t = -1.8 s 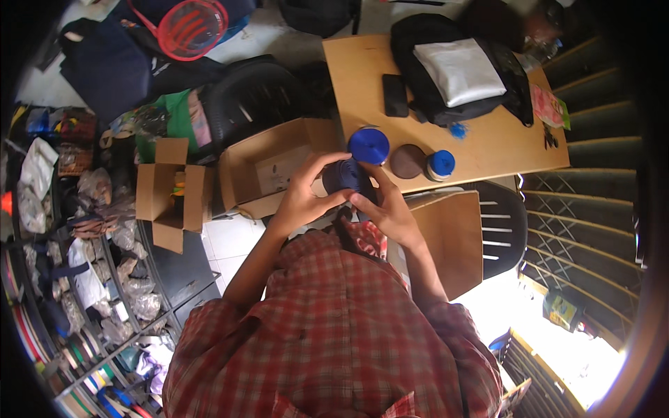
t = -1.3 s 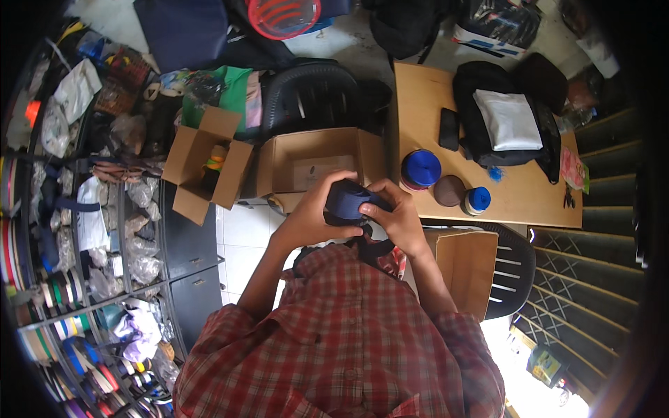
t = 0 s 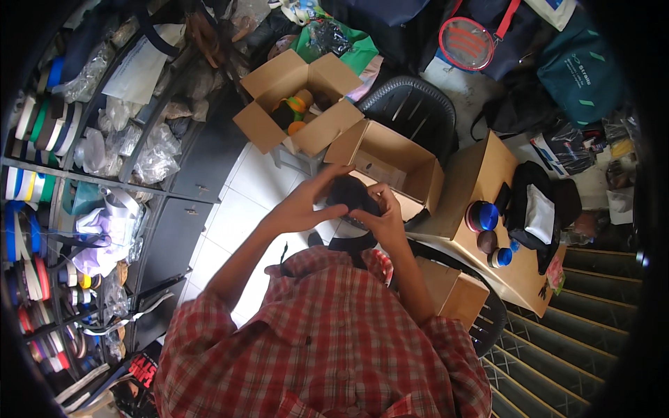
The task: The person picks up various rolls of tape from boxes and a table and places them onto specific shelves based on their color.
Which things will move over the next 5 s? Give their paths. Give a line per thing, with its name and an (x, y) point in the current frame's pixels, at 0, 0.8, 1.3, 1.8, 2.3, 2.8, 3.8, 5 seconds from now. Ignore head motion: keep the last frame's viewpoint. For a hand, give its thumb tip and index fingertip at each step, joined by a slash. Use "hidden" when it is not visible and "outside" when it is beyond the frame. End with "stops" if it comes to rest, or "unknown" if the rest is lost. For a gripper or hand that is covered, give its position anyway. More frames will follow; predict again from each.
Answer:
navy blue webbing roll: (350, 195) (335, 182) (373, 191) (450, 232) (492, 254) (514, 252) (498, 266) (491, 258)
small bright blue webbing roll: (505, 256) (505, 256) (505, 256) (505, 256) (505, 256) (505, 256) (505, 256) (491, 241)
left hand: (341, 214)/(344, 156) (333, 205)/(327, 162) (374, 215)/(375, 179) (448, 239)/(464, 226) (483, 256)/(497, 249) (510, 261)/(517, 244) (504, 266)/(503, 257) (477, 256)/(490, 244)
right hand: (350, 212)/(363, 197) (342, 203)/(349, 162) (378, 202)/(381, 187) (452, 247)/(452, 220) (496, 252)/(490, 245) (511, 261)/(516, 253) (494, 269)/(499, 263) (482, 256)/(499, 257)

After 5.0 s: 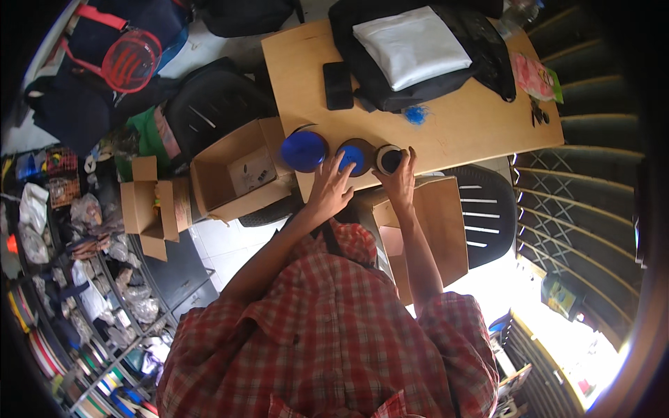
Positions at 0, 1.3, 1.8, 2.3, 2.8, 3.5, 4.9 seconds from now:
navy blue webbing roll: (392, 161) (407, 145) (390, 171) (225, 281) (206, 344) (181, 358) (66, 379)
stack of cream and olive webbing rolls: (386, 160) (393, 151) (365, 175) (223, 292) (212, 351) (189, 361) (72, 373)
left hand: (352, 188)/(352, 163) outside (282, 228)/(282, 208) (225, 292)/(223, 277) (211, 358)/(208, 341) (187, 368)/(183, 353) (81, 382)/(80, 374)
right hand: (376, 170)/(403, 148) (386, 155)/(415, 136) (326, 220)/(344, 189) (237, 293)/(206, 277) (226, 351)/(196, 346) (194, 365)/(174, 358) (77, 384)/(59, 373)

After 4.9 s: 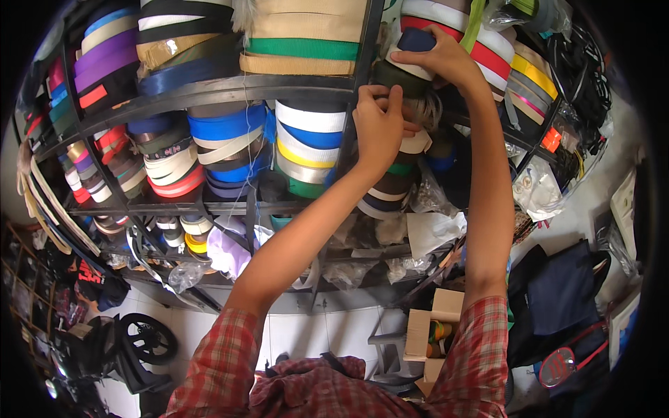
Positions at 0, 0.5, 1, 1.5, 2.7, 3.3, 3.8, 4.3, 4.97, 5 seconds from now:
navy blue webbing roll: (416, 41) (404, 34) (404, 33) (367, 234) outside outside outside outside hidden hidden
left hand: (398, 85)/(396, 97) (398, 79)/(410, 109) (420, 109)/(417, 136) (367, 224)/(367, 208) outside outside outside outside outside outside
right hand: (393, 61)/(425, 31) (387, 53)/(419, 21) (380, 40)/(411, 17) (361, 258)/(382, 216) outside outside outside outside unknown

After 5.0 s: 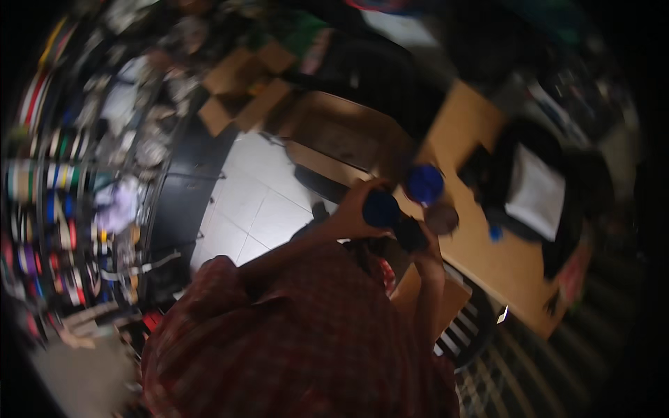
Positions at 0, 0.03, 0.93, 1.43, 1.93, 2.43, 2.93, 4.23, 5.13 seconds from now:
navy blue webbing roll: (410, 234) (405, 233) (180, 199) (162, 177) (145, 158) (146, 158) (189, 146) (234, 139) (231, 125)
small bright blue webbing roll: (380, 209) (374, 207) (131, 200) (24, 178) (21, 167) stops
white tape roll with loose end: hidden hidden hidden hidden hidden hidden (179, 86) (264, 91) (208, 98)
left hand: (384, 226)/(385, 179) (380, 228)/(375, 177) (129, 200)/(123, 201) (25, 173)/(23, 184) (21, 162)/(17, 172) (19, 172)/(16, 173) (150, 138)/(152, 135) (268, 101)/(268, 104) (215, 106)/(218, 105)
right hand: (407, 252)/(403, 217) (403, 253)/(398, 217) (183, 208)/(178, 196) (167, 181)/(159, 175) (150, 161)/(143, 159) (150, 163)/(145, 156) (184, 155)/(194, 142) (223, 143)/(239, 138) (223, 132)/(237, 120)

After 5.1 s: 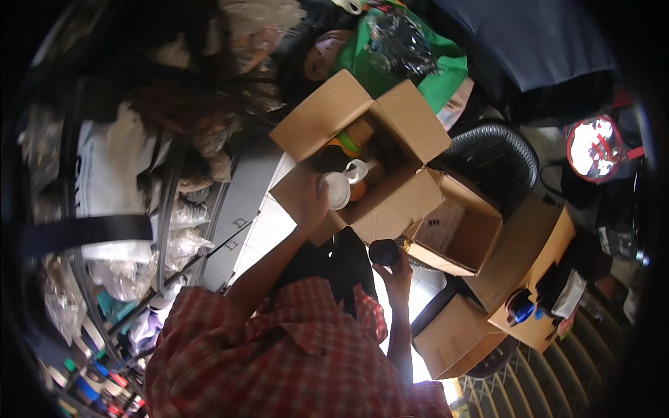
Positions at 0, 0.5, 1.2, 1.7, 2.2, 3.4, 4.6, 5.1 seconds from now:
navy blue webbing roll: (384, 253) (337, 245) (240, 326) (247, 314) (229, 328) hidden hidden hidden
white tape roll with loose end: (334, 190) (241, 282) hidden hidden hidden hidden hidden hidden
left hand: (324, 183)/(324, 176) (232, 271)/(224, 250) unknown
right hand: (373, 266)/(390, 245) (334, 266)/(337, 229) (250, 339)/(234, 316) (257, 327)/(240, 306) (240, 341)/(224, 318) unknown

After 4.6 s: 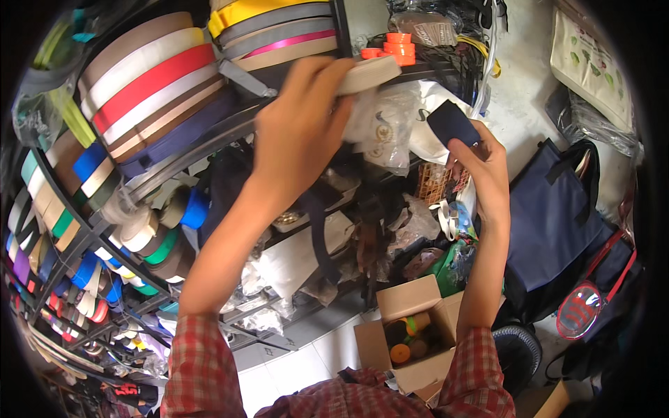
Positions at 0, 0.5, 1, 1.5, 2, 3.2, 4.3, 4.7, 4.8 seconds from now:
navy blue webbing roll: (453, 125) (472, 132) (470, 249) (450, 362) (415, 395) (449, 277) (494, 232) stops
white tape roll with loose end: (366, 75) (384, 60) hidden hidden hidden (355, 63) (415, 52) (469, 173) (461, 199)
large black webbing roll: (395, 332) (395, 332) (395, 332) (394, 335) (394, 337) (430, 261) (462, 222) (451, 215) (451, 219)
left hand: (344, 96)/(348, 65) (370, 74)/(363, 69) (428, 114)/(420, 98) (416, 326)/(416, 324) (389, 343)/(394, 325) (423, 271)/(421, 245) (427, 75)/(407, 39) (472, 197)/(479, 153) (457, 228)/(477, 178)
right hand: (445, 144)/(450, 126) (469, 143)/(468, 134) (457, 265)/(469, 244) (442, 363)/(451, 363) (410, 391)/(414, 398) (452, 288)/(444, 270) (511, 243)/(483, 217) (508, 237)/(472, 210) (511, 241)/(476, 214)

